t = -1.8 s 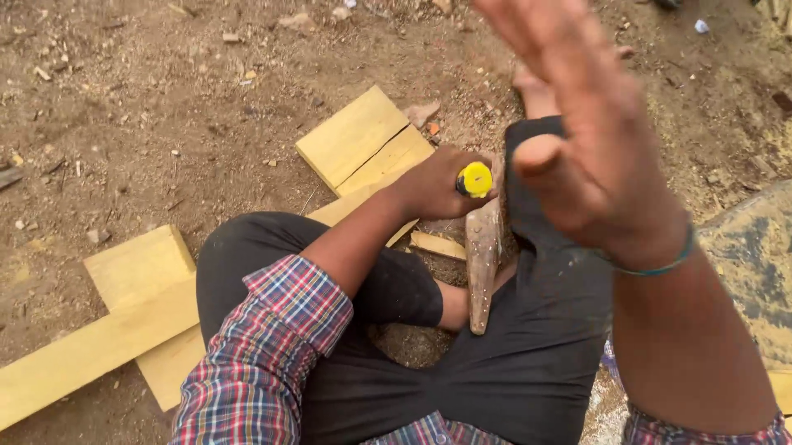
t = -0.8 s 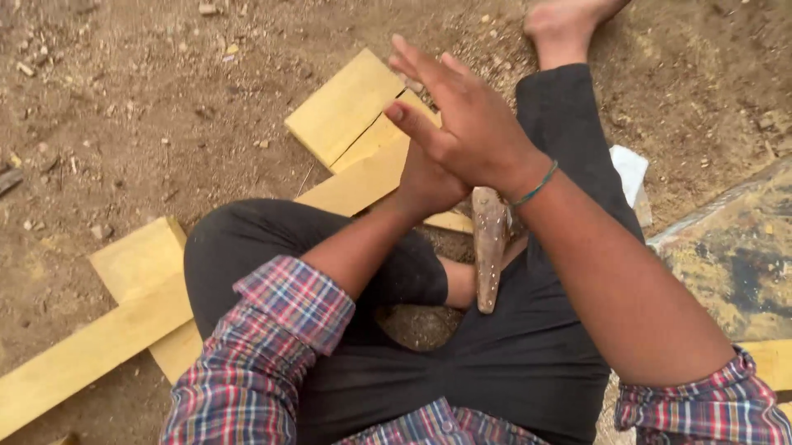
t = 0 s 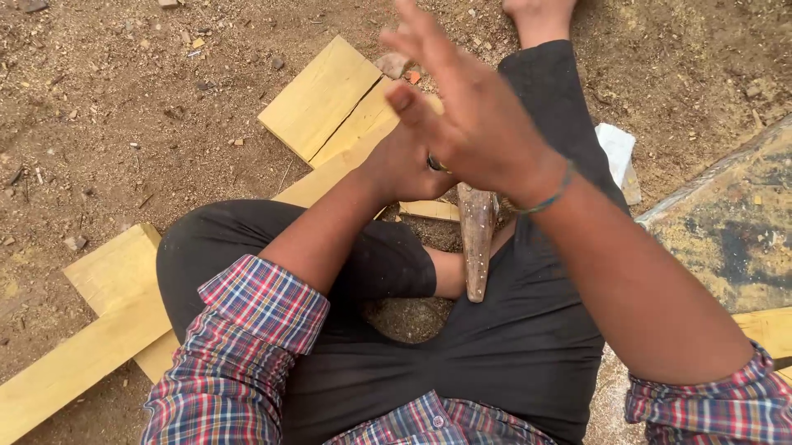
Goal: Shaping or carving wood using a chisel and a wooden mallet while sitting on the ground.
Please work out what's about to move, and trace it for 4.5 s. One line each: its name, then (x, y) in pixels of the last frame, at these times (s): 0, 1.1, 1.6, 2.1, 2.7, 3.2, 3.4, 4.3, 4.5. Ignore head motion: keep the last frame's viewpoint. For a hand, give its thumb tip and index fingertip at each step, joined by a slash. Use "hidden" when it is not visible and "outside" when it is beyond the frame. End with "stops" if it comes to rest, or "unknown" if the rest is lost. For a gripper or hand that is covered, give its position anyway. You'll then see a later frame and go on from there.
yellow and black chisel: (436, 163) hidden hidden (404, 97) (482, 112) (414, 110) (405, 107) (393, 120) (410, 103)
long wooden plank: (124, 331) (124, 331) (124, 331) (124, 331) (310, 204) (273, 205) (267, 206) (304, 206) (133, 323)
left hand: (458, 176)/(468, 131) (463, 156)/(465, 112) (475, 151)/(480, 114) (448, 92)/(436, 90) (107, 269)/(89, 259) (113, 341)/(104, 312) (87, 349)/(71, 336) (118, 355)/(104, 342) (97, 222)/(93, 211)
right hand: (409, 84)/(422, 1) (367, 68)/(379, 12) (366, 91)/(377, 5) (435, 76)/(435, 26) (441, 140)/(433, 130) (407, 149)/(410, 148) (401, 144)/(404, 148) (406, 152)/(406, 124) (411, 137)/(396, 125)

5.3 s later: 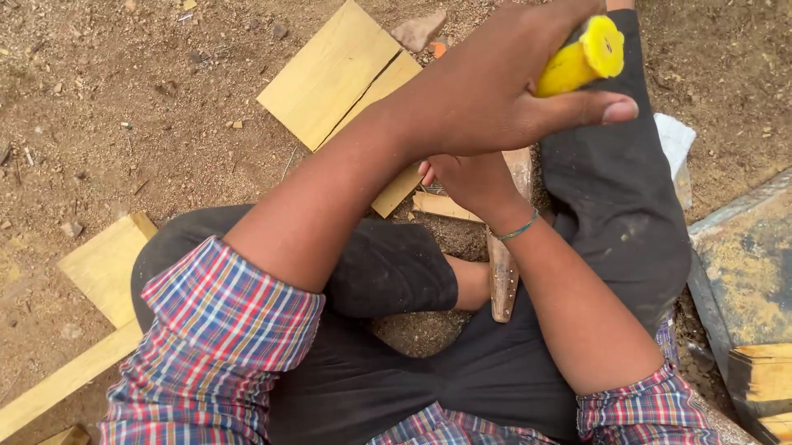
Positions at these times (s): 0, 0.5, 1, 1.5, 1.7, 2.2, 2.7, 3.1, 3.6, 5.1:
yellow and black chisel: (575, 64) (581, 69) (581, 65) (572, 63) (565, 60) (509, 81) (493, 82) (495, 65) (481, 72) (496, 62)
wooden club mallet: (505, 253) (505, 253) (505, 253) (505, 253) (505, 253) (505, 253) (519, 177) (648, 125) outside (756, 124)
left hand: (611, 114)/(612, 18) (626, 124)/(630, 24) (625, 119)/(614, 39) (621, 114)/(612, 34) (608, 112)/(599, 41) (552, 130)/(512, 113) (538, 111)/(501, 101) (531, 95)/(502, 82) (516, 89)/(492, 76) (537, 96)/(509, 77)
right hand: (426, 140)/(421, 153) (427, 140)/(425, 154) (424, 139)/(421, 152) (421, 139)/(420, 155) (424, 138)/(420, 152) (426, 138)/(422, 112) (483, 188)/(551, 139) (620, 154)/(645, 102) (784, 279)/outside (678, 238)/(717, 160)

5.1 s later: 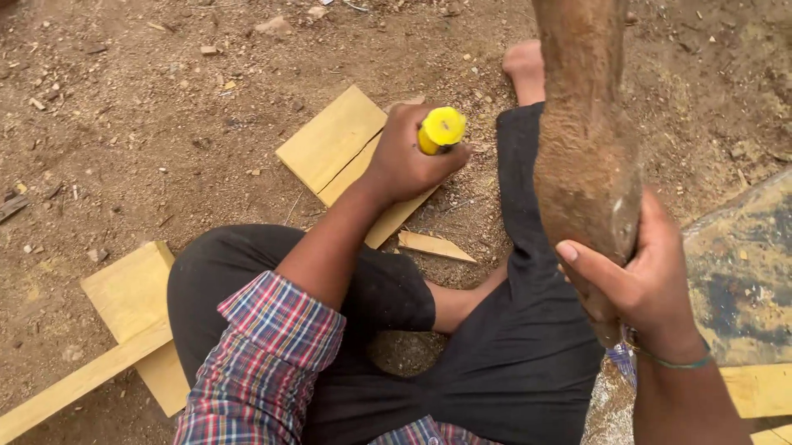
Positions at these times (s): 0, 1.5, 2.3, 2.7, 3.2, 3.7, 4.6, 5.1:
yellow and black chisel: (439, 131) (422, 128) (424, 157) (418, 171) (395, 159) (432, 180) (427, 171) (426, 171)
wooden club mallet: (587, 161) (552, 154) (488, 203) (461, 203) stops
left hand: (469, 153)/(449, 141) (469, 148)/(444, 150) (480, 162)/(456, 170) (457, 176)/(425, 173) (432, 156)/(403, 159) (459, 192)/(431, 179) (464, 174)/(435, 175) (464, 173)/(434, 177)
right hand: (569, 244)/(587, 191) (520, 199)/(527, 173) (443, 232)/(497, 169) (434, 234)/(468, 188) (404, 243)/(393, 224) (437, 226)/(466, 181) (439, 230)/(484, 184) (438, 231)/(484, 185)

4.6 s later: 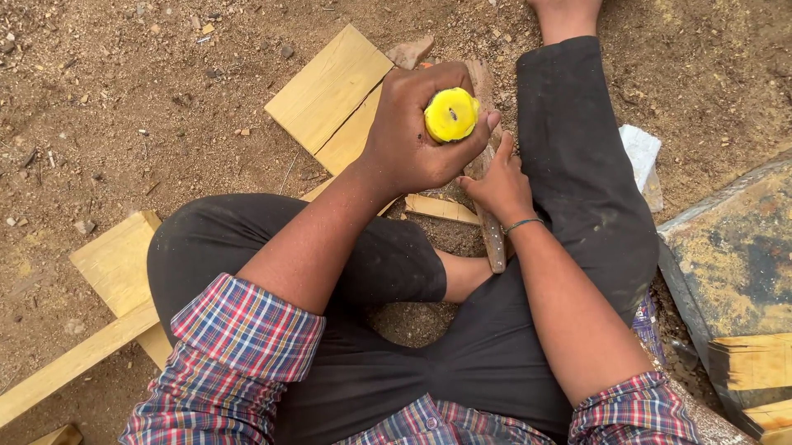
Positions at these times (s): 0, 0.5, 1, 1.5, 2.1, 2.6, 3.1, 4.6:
yellow and black chisel: (450, 116) (450, 116) (447, 115) (443, 108) (444, 114) (450, 106) (456, 99) (446, 39)
wooden club mallet: (484, 163) (484, 163) (484, 163) (484, 163) (484, 163) (494, 154) outside (723, 360)
left hand: (495, 119)/(460, 121) (495, 118)/(459, 124) (496, 116)/(459, 124) (492, 113)/(458, 119) (493, 117)/(460, 123) (487, 115)/(458, 111) (487, 115)/(457, 101) (487, 57)/(461, 50)
right hand: (459, 182)/(511, 129) (458, 183)/(511, 130) (459, 184)/(512, 131) (459, 185)/(513, 133) (459, 185)/(513, 133) (483, 164)/(495, 155) (727, 208)/outside (690, 319)/(656, 221)

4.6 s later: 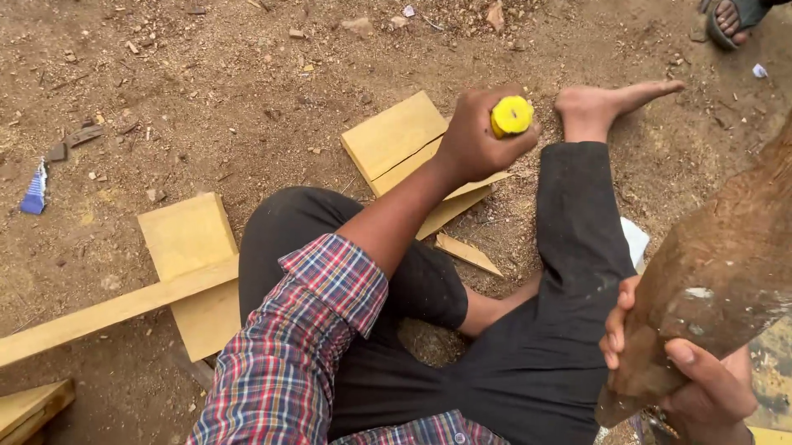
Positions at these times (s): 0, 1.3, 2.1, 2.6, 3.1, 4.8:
yellow and black chisel: (510, 117) (540, 154) (539, 151) (536, 148) (536, 148) (547, 128)
wooden club mallet: (705, 284) (543, 238) (544, 237) (543, 235) (542, 236) outside
left hand: (538, 136)/(518, 128) (571, 165)/(542, 158) (571, 164)/(547, 157) (569, 158)/(547, 152) (566, 160)/(551, 149) (565, 143)/(550, 128)
right hand: (672, 343)/(648, 273) (532, 267)/(535, 244) (530, 268)/(536, 244) (529, 269)/(535, 244) (527, 269)/(534, 243) (706, 304)/(716, 308)

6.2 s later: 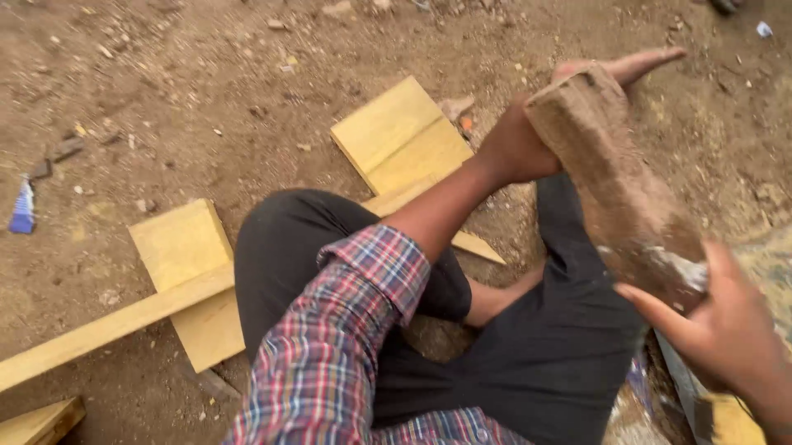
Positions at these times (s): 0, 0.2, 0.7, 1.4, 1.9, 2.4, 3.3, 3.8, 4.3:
yellow and black chisel: hidden hidden (459, 32) (601, 205) (638, 269) (620, 274) (619, 274) (606, 276) (590, 276)
wooden club mallet: (625, 192) (634, 186) (544, 248) (519, 254) stops
long wooden plank: (198, 289) (198, 289) (198, 289) (198, 289) (179, 297) (231, 184) (302, 182) outside (72, 188)
left hand: (589, 149)/(583, 120) (587, 148)/(585, 117) (502, 30)/(487, 36) (479, 250)/(476, 159) (193, 312)/(169, 281) (181, 251)/(139, 234) (172, 224)/(163, 239) (475, 328)/(481, 321) (473, 330)/(483, 335)
right hand: (640, 299)/(674, 256) (625, 288)/(665, 252) (543, 261)/(533, 260) (551, 263)/(547, 252) (609, 291)/(594, 305) (595, 292)/(580, 305) (597, 287)/(580, 302) (584, 290)/(570, 305) (569, 290)/(559, 302)

